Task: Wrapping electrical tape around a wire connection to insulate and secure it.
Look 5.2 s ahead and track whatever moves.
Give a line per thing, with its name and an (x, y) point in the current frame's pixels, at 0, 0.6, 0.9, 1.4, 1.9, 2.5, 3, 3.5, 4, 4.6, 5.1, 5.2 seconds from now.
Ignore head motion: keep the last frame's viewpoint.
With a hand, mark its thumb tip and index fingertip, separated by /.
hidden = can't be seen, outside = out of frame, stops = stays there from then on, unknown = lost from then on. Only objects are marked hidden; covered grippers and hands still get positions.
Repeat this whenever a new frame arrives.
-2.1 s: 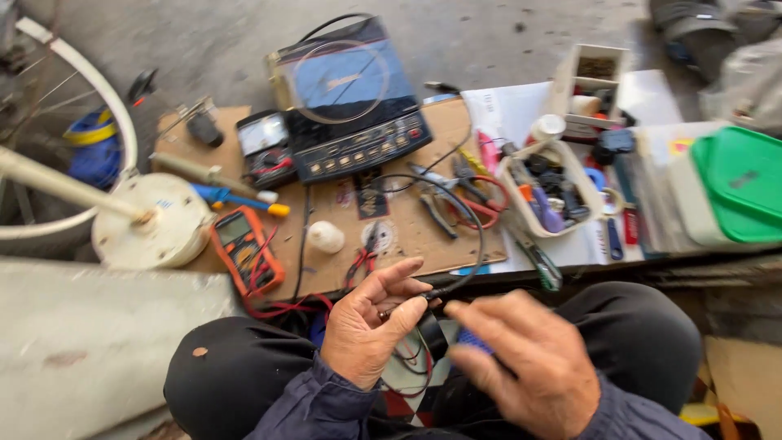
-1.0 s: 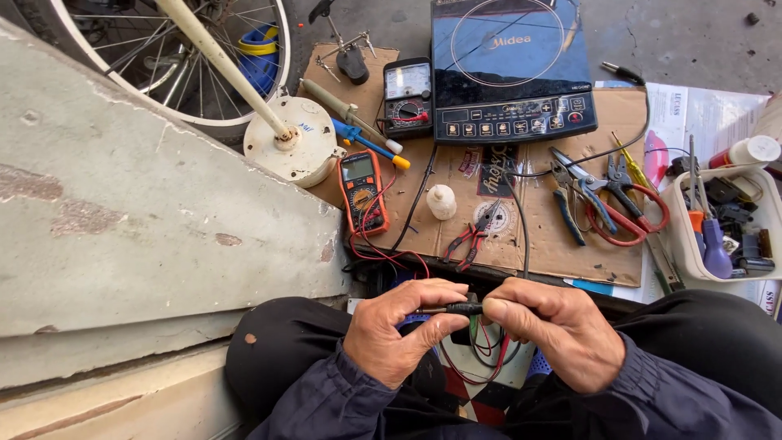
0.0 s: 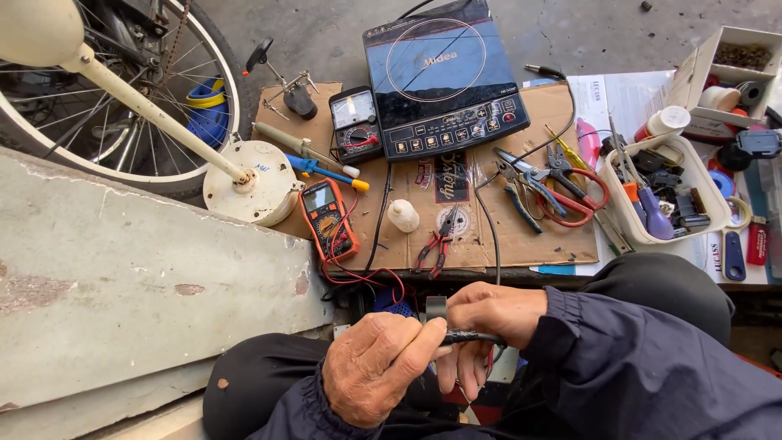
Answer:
black electrical tape roll with green core: (436, 308) (457, 316) (465, 319) (458, 325) (458, 371) (460, 332) (431, 351) (436, 346) (441, 355) (440, 323) (434, 289) (436, 290)
black audio cable with jack plugs: (481, 203) (474, 200) (473, 198) (465, 186) (466, 185) (474, 168) (473, 167) (479, 169) (475, 172) (473, 187) (478, 195) (481, 196)
left hand: (430, 352)/(444, 326) (445, 369)/(441, 353) (446, 364)/(433, 357) (427, 335)/(421, 299) (383, 311)/(385, 305) (432, 332)/(437, 313) (412, 319)/(420, 305) (403, 312)/(417, 309) (421, 332)/(425, 324) (425, 322)/(428, 297) (438, 319)/(447, 309) (435, 330)/(449, 314)
right hand: (455, 330)/(453, 361) (448, 315)/(435, 303) (455, 314)/(441, 292) (461, 317)/(441, 290) (455, 359)/(434, 344) (454, 332)/(443, 309) (476, 351)/(429, 333) (452, 317)/(440, 302) (451, 329)/(444, 315) (453, 304)/(452, 316) (453, 286)/(457, 326) (462, 269)/(458, 316)

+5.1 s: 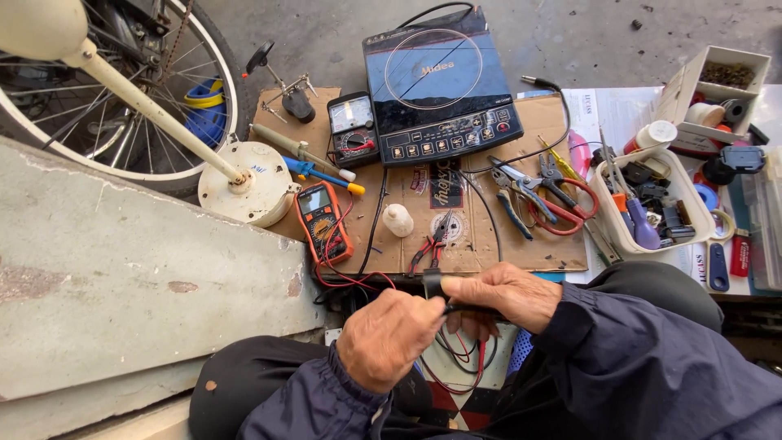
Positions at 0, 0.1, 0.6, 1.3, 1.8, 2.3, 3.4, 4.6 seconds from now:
black electrical tape roll with green core: (433, 287) (434, 288) (449, 288) (445, 310) (441, 329) (472, 339) (471, 293) (508, 313)
black audio cable with jack plugs: (479, 193) (482, 194) (482, 187) (485, 179) (485, 176) (491, 178) (507, 171) (525, 146)
left hand: (437, 316)/(446, 305) (434, 327)/(449, 310) (440, 334)/(439, 316) (433, 319)/(426, 308) (424, 317)/(422, 303) (453, 332)/(453, 316) (468, 329)/(461, 315) (479, 307)/(483, 281)
right hand: (452, 284)/(455, 324) (461, 267)/(457, 315) (452, 288)/(435, 277) (467, 326)/(441, 313) (469, 296)/(470, 323) (471, 287)/(453, 288) (477, 291)/(475, 291) (496, 291)/(508, 307)

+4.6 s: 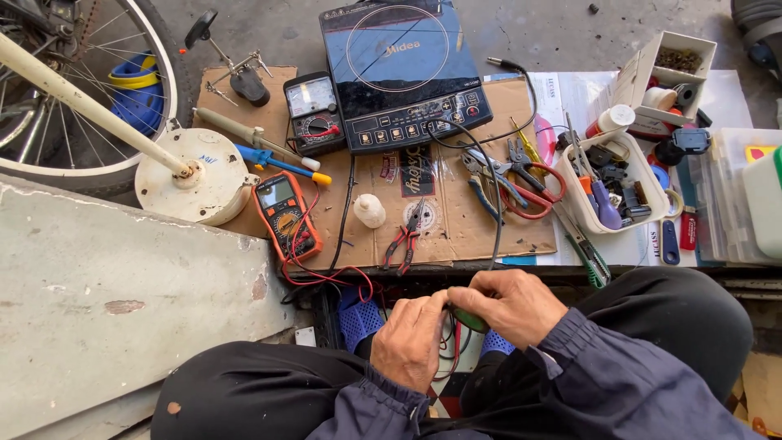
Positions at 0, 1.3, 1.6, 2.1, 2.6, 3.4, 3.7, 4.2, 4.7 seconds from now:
black electrical tape roll with green core: (470, 318) (454, 292) (453, 280) (463, 284) (472, 298) (467, 292) (470, 278) (444, 280) (467, 279)
black audio cable with jack plugs: (479, 147) (476, 144) (474, 144) (469, 159) (497, 125) (464, 137) (454, 141) (439, 156) (453, 134)
left hand: (441, 316)/(444, 290) (440, 306)/(450, 314) (444, 308)/(457, 314) (449, 313)/(466, 310) (446, 309)/(448, 283) (451, 301)/(451, 299) (445, 296)/(460, 301) (450, 299)/(477, 311) (438, 300)/(446, 266)
right hand: (458, 297)/(471, 311) (462, 303)/(457, 304) (466, 300)/(454, 291) (479, 315)/(465, 254) (473, 287)/(465, 275) (471, 290)/(475, 306) (471, 291)/(468, 268) (468, 282)/(442, 259) (501, 247)/(471, 257)

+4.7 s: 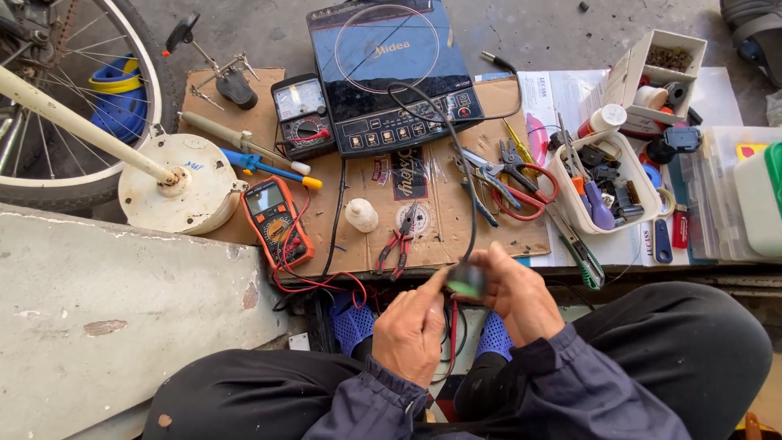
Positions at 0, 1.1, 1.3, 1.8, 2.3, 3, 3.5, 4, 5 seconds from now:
black electrical tape roll with green core: (466, 281) (488, 282) (507, 284) (519, 261) (502, 254) (482, 241) (486, 235) (505, 279) (510, 260)
black audio cable with jack plugs: (452, 134) (441, 161) (470, 150) (476, 143) (473, 132) (463, 137) (466, 129) (484, 128) (462, 146)
left hand: (436, 303)/(445, 269) (470, 293)/(463, 279) (479, 279)/(474, 274) (486, 254)/(491, 259) (485, 264)/(484, 262) (478, 268)/(495, 273) (482, 276)/(486, 261) (483, 274)/(488, 249) (488, 271)/(487, 266)
right hand: (500, 249)/(469, 259) (478, 290)/(472, 244) (493, 290)/(502, 256) (504, 263)/(514, 269) (505, 255)/(507, 257) (495, 258)/(485, 247) (515, 250)/(504, 225) (501, 268)/(493, 256) (510, 268)/(514, 270)

